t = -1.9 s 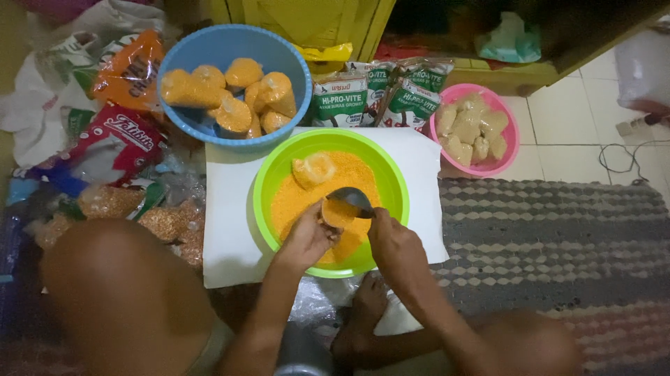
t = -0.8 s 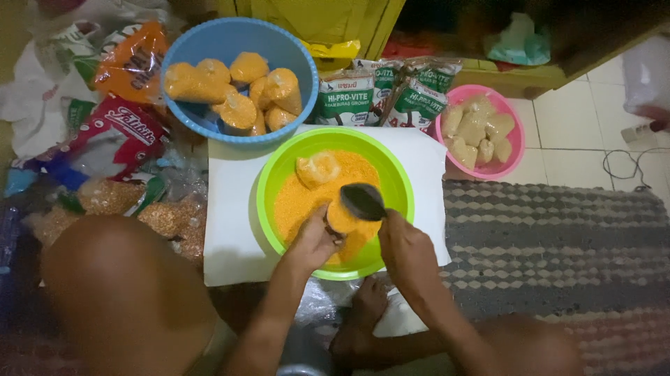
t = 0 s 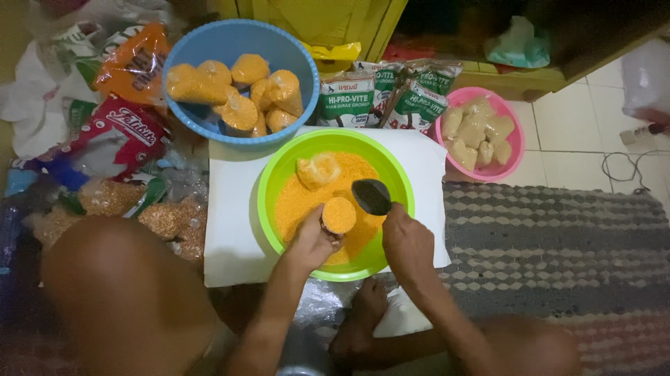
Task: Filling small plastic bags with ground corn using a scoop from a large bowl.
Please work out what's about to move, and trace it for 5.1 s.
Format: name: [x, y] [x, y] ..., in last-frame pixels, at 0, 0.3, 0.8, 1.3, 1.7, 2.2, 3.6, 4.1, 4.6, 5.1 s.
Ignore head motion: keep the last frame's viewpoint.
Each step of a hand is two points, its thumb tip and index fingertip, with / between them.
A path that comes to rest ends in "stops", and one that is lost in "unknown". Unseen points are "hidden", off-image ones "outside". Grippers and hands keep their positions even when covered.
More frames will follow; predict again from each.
black plastic scoop: [375, 198] [362, 215] [360, 206] stops
small clear measuring cup: [338, 216] [338, 215] [347, 215] [355, 213] [346, 217] [333, 211] [331, 202] [331, 200] stops
small clear plastic bag: [318, 171] [318, 171] [318, 171] [326, 168] [320, 193] [320, 200] [316, 197] stops
left hand: [320, 201]/[331, 215] [320, 199]/[332, 215] [329, 195]/[350, 216] [317, 163]/[313, 160] [311, 188]/[317, 184] [320, 198]/[323, 197] [313, 197]/[314, 194] stops
right hand: [391, 218]/[394, 213] [378, 221]/[379, 220] [342, 233]/[347, 188] [349, 230]/[359, 191] [337, 235]/[343, 195] [327, 226]/[333, 185] [321, 222]/[336, 184] [324, 217]/[333, 182] stops

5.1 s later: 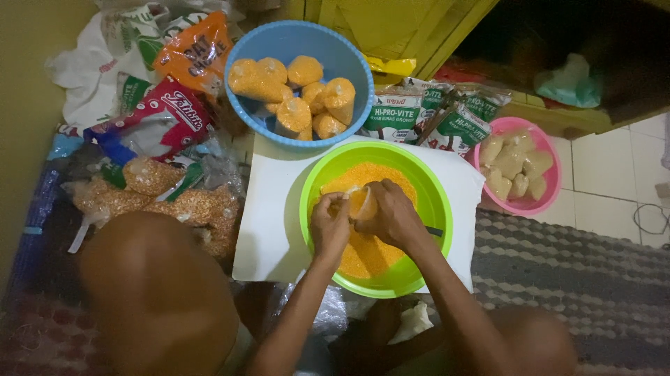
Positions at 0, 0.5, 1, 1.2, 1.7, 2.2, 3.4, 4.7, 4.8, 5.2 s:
black plastic scoop: [432, 231] [432, 231] [432, 231] [432, 231] [432, 231] [432, 231] [404, 239] [431, 231] [425, 231] [430, 211]
small clear measuring cup: [362, 204] [359, 202] [353, 203] [368, 198] [385, 215] [365, 227] [349, 217] [380, 234] [378, 234] [369, 231]
left hand: [344, 199]/[347, 198] [344, 200]/[346, 198] [336, 198]/[344, 192] [336, 188]/[341, 185] [345, 184]/[329, 175] [359, 200]/[365, 218] [329, 201]/[345, 210] [365, 215]/[378, 231] [363, 212]/[380, 231] [353, 207]/[371, 228]
right hand: [357, 223]/[366, 191] [350, 226]/[364, 188] [360, 221]/[347, 173] [365, 216]/[367, 169] [368, 231]/[388, 194] [354, 258]/[370, 207] [407, 240]/[413, 249] [424, 245]/[428, 245] [417, 250]/[423, 244] [422, 232]/[427, 224]

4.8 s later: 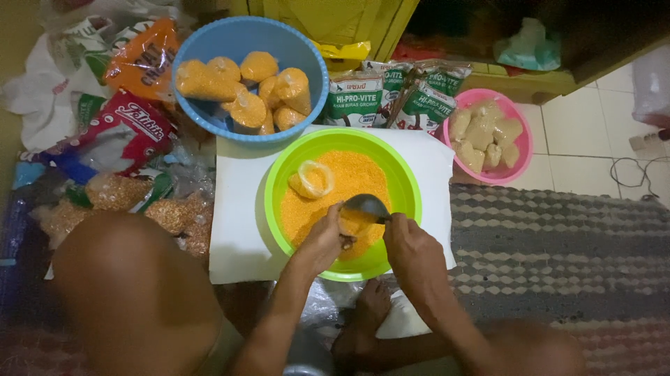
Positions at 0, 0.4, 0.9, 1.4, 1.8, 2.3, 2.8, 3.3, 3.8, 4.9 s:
black plastic scoop: [370, 208] [378, 188] [353, 205] [392, 201] [373, 208] [385, 190] [377, 220] [376, 212] stops
small clear measuring cup: [353, 220] [343, 218] [332, 212] [340, 215] [353, 220] [346, 215] [345, 212] [356, 220] stops
left hand: [335, 200]/[355, 217] [324, 196]/[344, 215] [312, 191]/[332, 206] [324, 201]/[339, 212] [339, 210]/[353, 215] [328, 197]/[343, 211] [331, 195]/[341, 206] [344, 203]/[346, 211] [342, 204]/[349, 210] [341, 205]/[352, 213]
right hand: [389, 231]/[394, 224] [393, 212]/[398, 204] [372, 214]/[372, 216] [410, 214]/[414, 214] [394, 228]/[394, 223] [403, 212]/[406, 205] [396, 228]/[400, 233] [394, 241]/[398, 224] [400, 237]/[397, 230] [397, 236]/[399, 223]

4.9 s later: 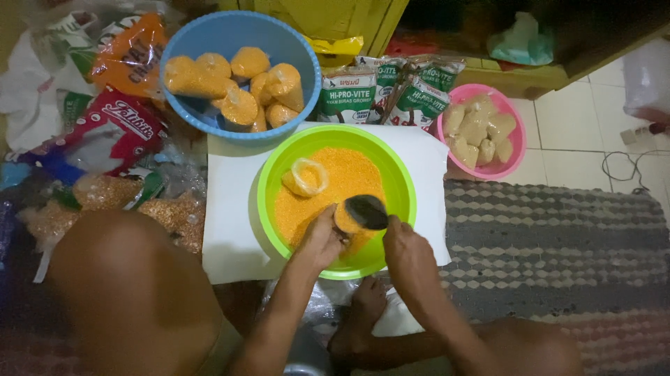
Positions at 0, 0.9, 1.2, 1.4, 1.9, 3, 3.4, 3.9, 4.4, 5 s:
black plastic scoop: [370, 213] [377, 205] [358, 216] [377, 194] [360, 201] hidden hidden hidden hidden hidden
small clear measuring cup: [350, 217] [346, 215] [343, 218] [345, 215] [344, 212] [339, 210] [326, 201] [326, 194] stops
small clear plastic bag: [305, 178] [305, 178] [305, 178] [305, 178] [305, 178] [314, 185] [308, 189] stops
left hand: [334, 204]/[345, 211] [329, 203]/[337, 211] [331, 205]/[337, 213] [328, 205]/[338, 213] [324, 199]/[336, 217] [303, 191]/[305, 191] [299, 199]/[309, 185] [302, 198]/[306, 195] [303, 194]/[304, 194] [304, 193]/[306, 188]
right hand: [391, 234]/[393, 221] [396, 228]/[398, 217] [382, 232]/[381, 223] [393, 213]/[394, 208] [376, 219]/[375, 203] [336, 228]/[338, 188] [326, 219]/[330, 174] [318, 212]/[328, 176] stops

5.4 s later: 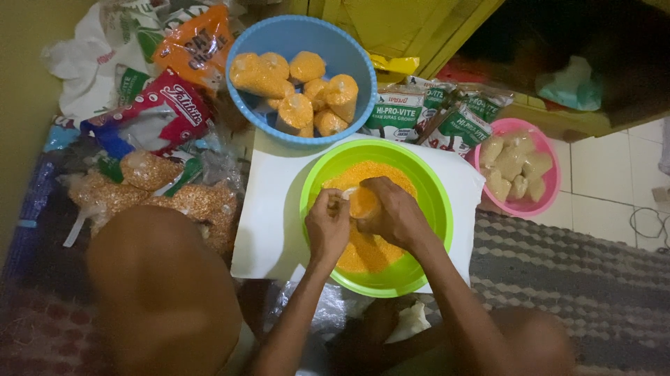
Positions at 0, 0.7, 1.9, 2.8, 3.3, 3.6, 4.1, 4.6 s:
small clear measuring cup: [364, 204] [365, 202] [362, 197] [361, 196] [359, 195] [358, 194] [356, 194] [378, 184]
right hand: [355, 225]/[363, 184] [354, 225]/[364, 181] [355, 219]/[360, 172] [351, 219]/[356, 172] [363, 215]/[354, 172] [365, 219]/[353, 174] [362, 215]/[347, 174] [389, 199]/[373, 166]

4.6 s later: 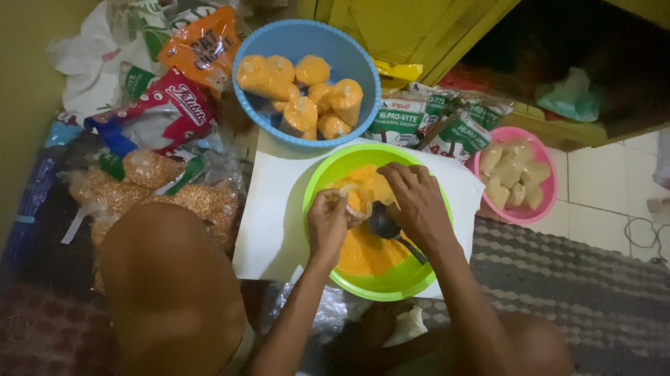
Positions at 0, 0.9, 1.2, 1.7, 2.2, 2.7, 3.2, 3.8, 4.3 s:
small clear plastic bag: [354, 203] [363, 206] [363, 218] [362, 223] [373, 225] [382, 234] [381, 236] [391, 237] [382, 238]
left hand: [342, 196]/[343, 193] [350, 207]/[351, 202] [349, 207]/[351, 199] [374, 223]/[340, 177] [385, 230]/[385, 221] [377, 232]/[385, 234] [382, 234]/[388, 237] [390, 242]/[391, 247] [381, 225]/[388, 224]
right hand: [394, 203]/[379, 169] [376, 198]/[381, 198] [393, 213]/[370, 205] [375, 206]/[372, 220] [384, 209]/[387, 221] [393, 211]/[388, 216] [389, 212]/[387, 225] [403, 219]/[422, 184] [462, 190]/[463, 218]

